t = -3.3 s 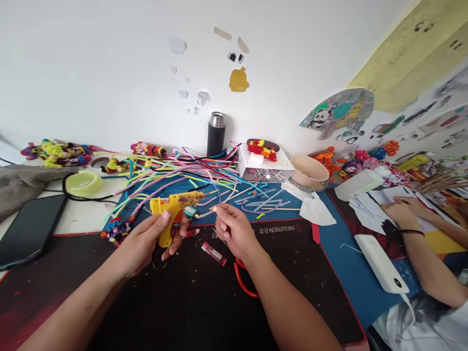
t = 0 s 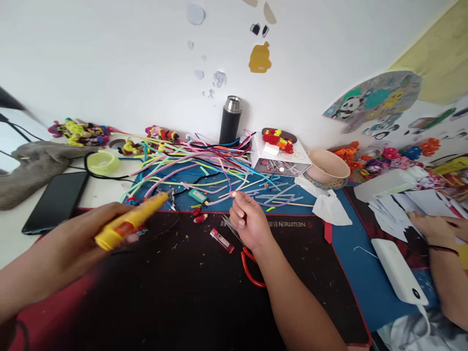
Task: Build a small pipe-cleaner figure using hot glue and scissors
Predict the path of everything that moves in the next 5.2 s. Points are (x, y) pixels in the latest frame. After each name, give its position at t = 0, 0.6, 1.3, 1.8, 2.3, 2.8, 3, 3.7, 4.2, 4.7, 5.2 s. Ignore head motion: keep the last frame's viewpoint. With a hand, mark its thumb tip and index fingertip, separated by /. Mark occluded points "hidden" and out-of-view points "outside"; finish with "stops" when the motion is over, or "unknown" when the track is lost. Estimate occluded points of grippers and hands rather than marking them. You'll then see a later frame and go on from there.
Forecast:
small white bead: (233, 194) (230, 196) (226, 198) (224, 199) (225, 199) (223, 200) (222, 200) (221, 200) (220, 201) (215, 206) (214, 206)
small red pipe-cleaner piece: (197, 211) (197, 211) (195, 202) (194, 196) (201, 189) (198, 190) (195, 190) (196, 195) (203, 199) (208, 204) (209, 206)
right hand: (233, 193)/(230, 196) (230, 195)/(227, 198) (228, 197)/(224, 200) (226, 197)/(222, 201) (227, 197)/(222, 201) (224, 198)/(220, 202) (223, 199)/(219, 203) (223, 199)/(219, 203) (221, 200)/(218, 203) (215, 204)/(215, 207) (214, 205)/(214, 208)

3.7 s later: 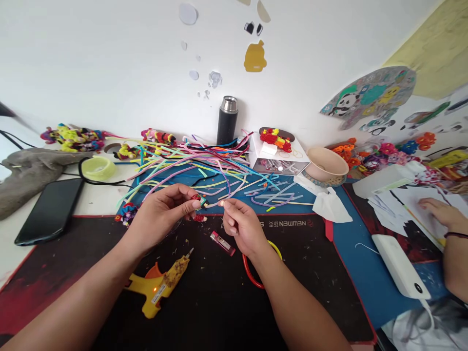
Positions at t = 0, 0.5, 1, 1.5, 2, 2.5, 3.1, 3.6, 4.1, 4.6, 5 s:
small white bead: (222, 203) (221, 204) (215, 208) stops
small red pipe-cleaner piece: (196, 198) (203, 202) (208, 207) (210, 208) stops
left hand: (206, 202)/(198, 200) (207, 204)/(202, 199) (210, 209)/(207, 206) (211, 212)/(208, 208) (210, 212)/(208, 210) (210, 212)/(207, 211) (211, 210)/(206, 210) (211, 213)/(208, 211) (215, 212)/(208, 211) stops
right hand: (224, 202)/(219, 206) (222, 203)/(219, 206) (216, 207)/(216, 209) (215, 208)/(215, 210) (214, 208)/(213, 211) (213, 208)/(213, 212) (217, 205)/(217, 209) (213, 208)/(216, 212) stops

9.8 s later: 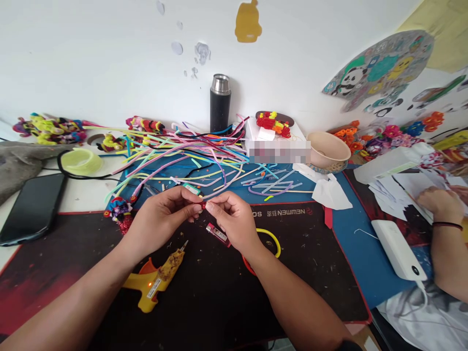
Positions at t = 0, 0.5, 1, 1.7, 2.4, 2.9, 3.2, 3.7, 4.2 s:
small white bead: (206, 203) (205, 200) (206, 202) (205, 203) (206, 203) (206, 202) (203, 198) (180, 179) (200, 192)
small red pipe-cleaner piece: (203, 206) (200, 203) (201, 203) (201, 204) (202, 205) (201, 203) (198, 200) (178, 185) (194, 194)
left hand: (204, 207)/(201, 205) (205, 203)/(197, 202) (205, 204)/(198, 203) (205, 205)/(199, 204) (206, 205)/(199, 204) (205, 204)/(198, 203) (203, 203)/(197, 200) (181, 189)/(181, 182) (195, 195)/(190, 191)

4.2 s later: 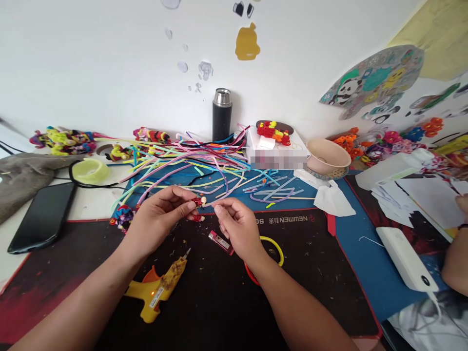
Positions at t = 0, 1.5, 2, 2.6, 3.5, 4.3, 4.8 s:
small white bead: (203, 200) (210, 209) (211, 209) (210, 210) (210, 210) (211, 209) hidden
small red pipe-cleaner piece: (198, 202) (206, 211) (206, 211) (206, 211) (206, 212) (206, 211) (183, 200)
left hand: (199, 203)/(194, 199) (207, 211)/(204, 210) (208, 211)/(204, 210) (207, 211)/(204, 210) (207, 212)/(203, 211) (207, 212)/(203, 210) (186, 200)/(182, 195)

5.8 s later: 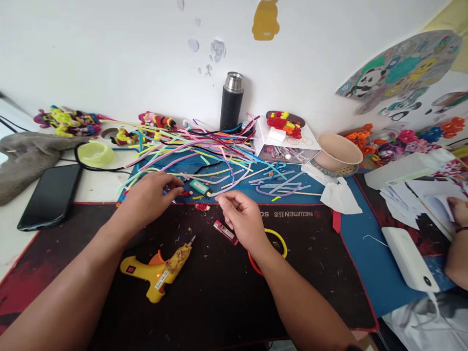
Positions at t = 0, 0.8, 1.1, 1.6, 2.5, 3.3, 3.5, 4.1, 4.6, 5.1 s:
red pipe-cleaner piece with bead: (202, 207) (202, 208) (205, 198) (209, 201) (210, 203) (224, 192) (217, 197) (212, 201) (202, 200) (209, 218)
left hand: (185, 188)/(184, 190) (202, 206)/(203, 209) (207, 200)/(205, 199) (210, 203)/(208, 200) (211, 206)/(205, 201) (168, 162)/(163, 154) (200, 184)/(196, 179) (212, 200)/(209, 201) (204, 197)/(200, 200) (206, 214)/(205, 217)
right hand: (217, 196)/(215, 201) (217, 196)/(216, 201) (217, 196)/(216, 199) (209, 206)/(209, 201) (205, 208)/(208, 207) (222, 194)/(224, 196) (215, 198)/(217, 199) (207, 207)/(209, 201) (227, 189)/(225, 191) (231, 202)/(231, 205)

